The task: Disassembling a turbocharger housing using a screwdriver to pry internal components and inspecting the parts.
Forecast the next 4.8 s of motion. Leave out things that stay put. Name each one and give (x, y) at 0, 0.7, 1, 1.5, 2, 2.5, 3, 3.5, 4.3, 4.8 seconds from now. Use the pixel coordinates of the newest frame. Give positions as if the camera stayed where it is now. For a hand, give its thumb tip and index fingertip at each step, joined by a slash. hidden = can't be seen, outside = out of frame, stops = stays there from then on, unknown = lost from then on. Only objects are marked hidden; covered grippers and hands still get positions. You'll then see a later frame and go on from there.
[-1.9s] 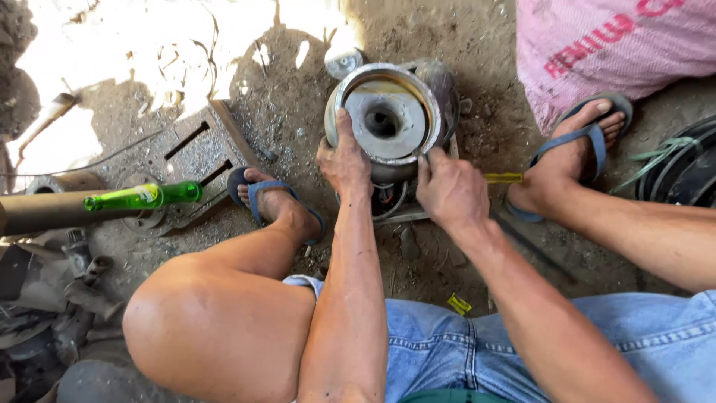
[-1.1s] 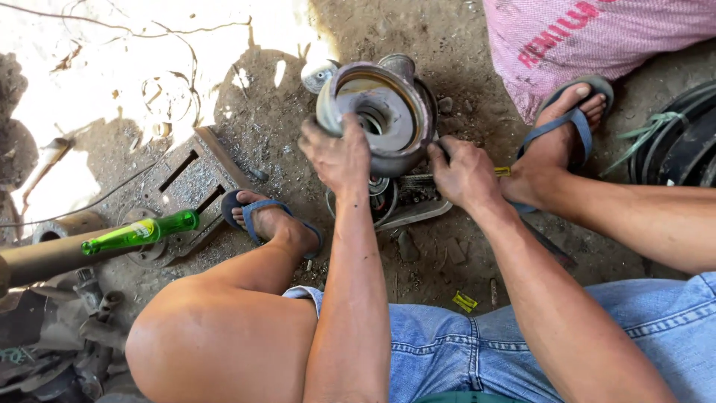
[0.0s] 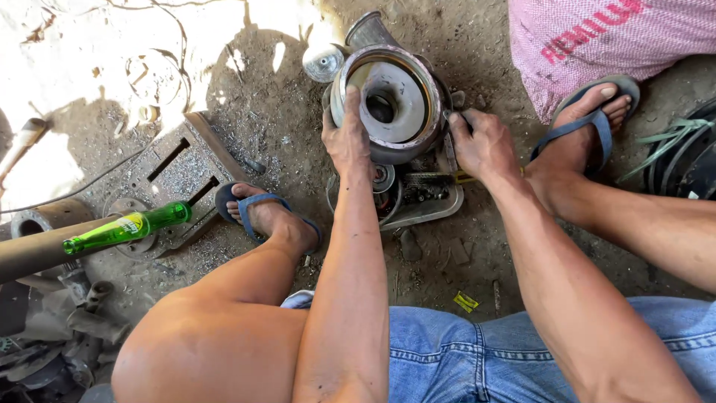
round metal turbocharger housing: (384, 101) (386, 91) (391, 96) (398, 96) stops
long gray sandpaper strip: (455, 114) (454, 103) (447, 117) (444, 123) (446, 131) (443, 132) (438, 136) (443, 129) (442, 133) (435, 139)
left hand: (351, 87)/(331, 105) (362, 80)/(336, 92) (374, 77)/(355, 82) (378, 80)/(359, 81) (383, 77)/(360, 77) (384, 73)/(361, 75) (384, 68)/(356, 73) (384, 66)/(359, 72) (384, 65)/(366, 76) (386, 61)/(369, 75)
right hand: (458, 116)/(458, 124) (449, 110)/(453, 116) (443, 121)/(445, 130) (440, 134)/(441, 142) (439, 137)/(440, 149) (442, 141)/(440, 148) (436, 142)/(434, 154) (439, 135)/(439, 148) (440, 139)/(440, 154) (433, 149)/(426, 160)

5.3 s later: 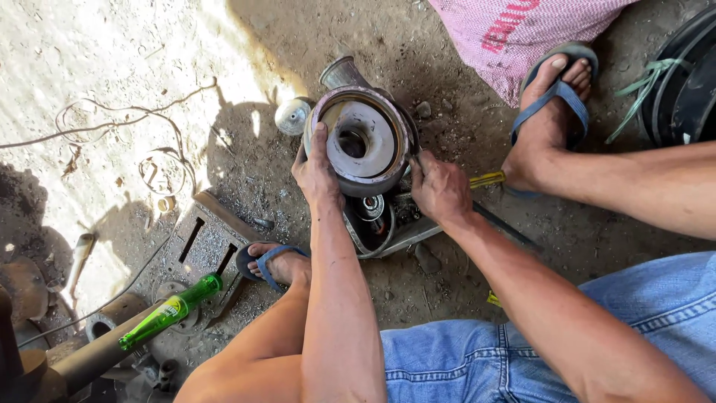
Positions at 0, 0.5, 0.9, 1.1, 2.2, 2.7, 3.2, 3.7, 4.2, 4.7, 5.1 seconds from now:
long gray sandpaper strip: (415, 154) (414, 154) (413, 163) (411, 158) (412, 157) (406, 169) (401, 171) (407, 164) (405, 167) (395, 173) (401, 170)
right hand: (414, 165)/(419, 177) (407, 162)/(416, 172) (411, 168)/(416, 180) (408, 169)/(414, 176) (409, 164)/(415, 177) (404, 175)/(412, 188) (393, 182)/(400, 192) (407, 168)/(407, 179) (407, 172)/(407, 183) (387, 185)/(394, 193) (398, 177)/(402, 186)

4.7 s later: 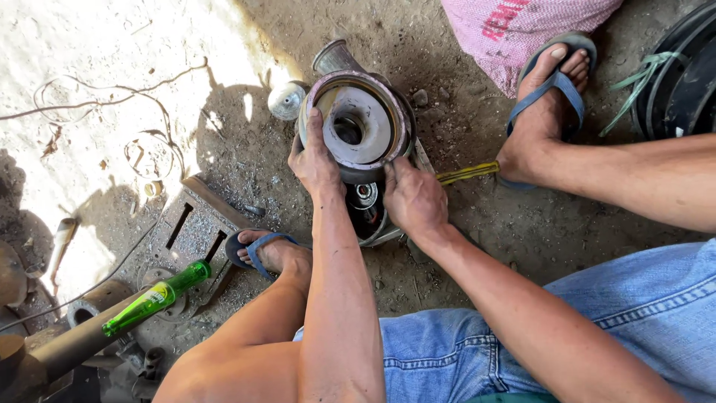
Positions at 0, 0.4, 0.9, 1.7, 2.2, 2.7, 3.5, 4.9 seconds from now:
long gray sandpaper strip: (389, 162) (396, 159) (402, 152) (414, 134) (402, 153) (403, 149) (398, 155) (410, 152)
right hand: (382, 174)/(388, 182) (392, 166)/(396, 176) (406, 160)/(405, 170) (412, 143)/(414, 153) (405, 160)/(403, 172) (404, 156)/(405, 167) (398, 165)/(401, 175) (407, 158)/(413, 169)

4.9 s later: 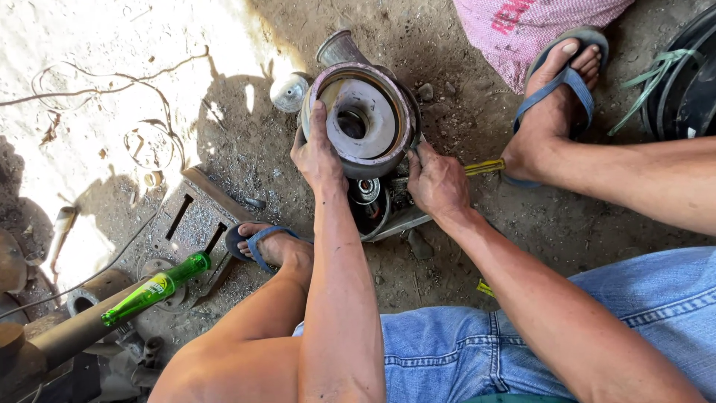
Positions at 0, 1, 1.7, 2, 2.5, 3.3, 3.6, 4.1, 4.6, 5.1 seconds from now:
long gray sandpaper strip: (414, 147) (411, 147) (397, 160) (401, 154) (396, 160) (398, 156) (402, 155) (402, 153) (402, 152) (382, 159)
right hand: (411, 153)/(416, 164) (410, 155)/(410, 169) (393, 169)/(395, 180) (397, 163)/(400, 177) (394, 164)/(396, 175) (396, 165)/(397, 176) (401, 161)/(403, 173) (400, 160)/(400, 173) (396, 159)/(400, 170) (382, 163)/(384, 173)

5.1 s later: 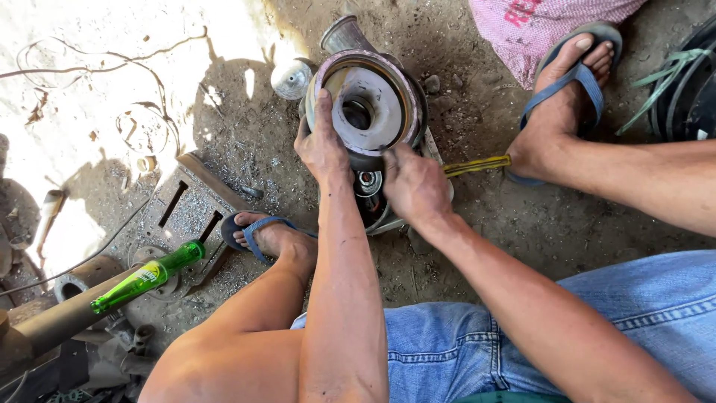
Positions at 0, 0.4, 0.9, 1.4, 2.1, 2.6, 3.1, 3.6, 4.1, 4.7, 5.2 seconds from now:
long gray sandpaper strip: (387, 150) (415, 134) (408, 140) (419, 122) (419, 130) (423, 115) stops
left hand: (330, 83)/(329, 99) (329, 85)/(323, 102) (325, 97)/(324, 113) (330, 90)/(330, 105) (326, 94)/(323, 108) (329, 91)/(329, 105) (327, 97)/(326, 111) (327, 94)/(329, 108) stops
right hand: (387, 154)/(389, 164) (415, 140)/(413, 150) (405, 151)/(408, 161) (420, 127)/(424, 139) (415, 141)/(420, 151) (416, 125)/(423, 135) (418, 134)/(425, 142) (417, 134)/(425, 143) (422, 124)/(425, 138) stops

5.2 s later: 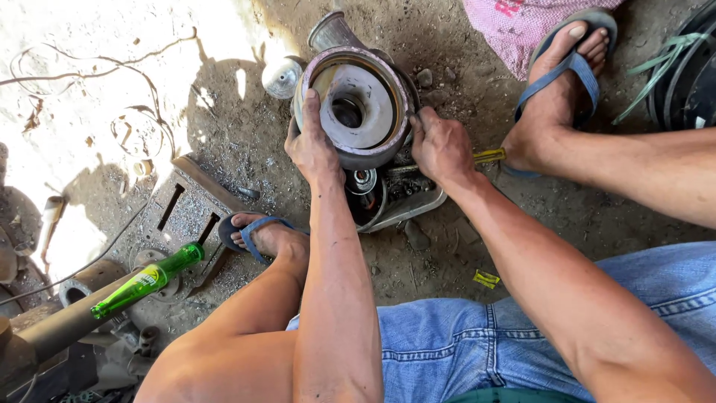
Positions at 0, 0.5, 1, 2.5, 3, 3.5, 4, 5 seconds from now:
long gray sandpaper strip: (415, 115) (399, 141) (389, 148) (421, 71) (443, 100) (418, 39) (423, 100) (416, 106)
left hand: (317, 89)/(316, 105) (315, 88)/(312, 103) (314, 87)/(315, 102) (314, 77)/(311, 93) (361, 90)/(336, 65) (346, 76)/(320, 74) (345, 82)/(320, 75) (342, 77)/(328, 74)
right hand: (413, 124)/(416, 136) (398, 146)/(404, 157) (380, 160)/(386, 164) (430, 86)/(430, 95) (436, 108)/(441, 93) (415, 51)/(430, 35) (438, 85)/(440, 104) (427, 103)/(430, 111)

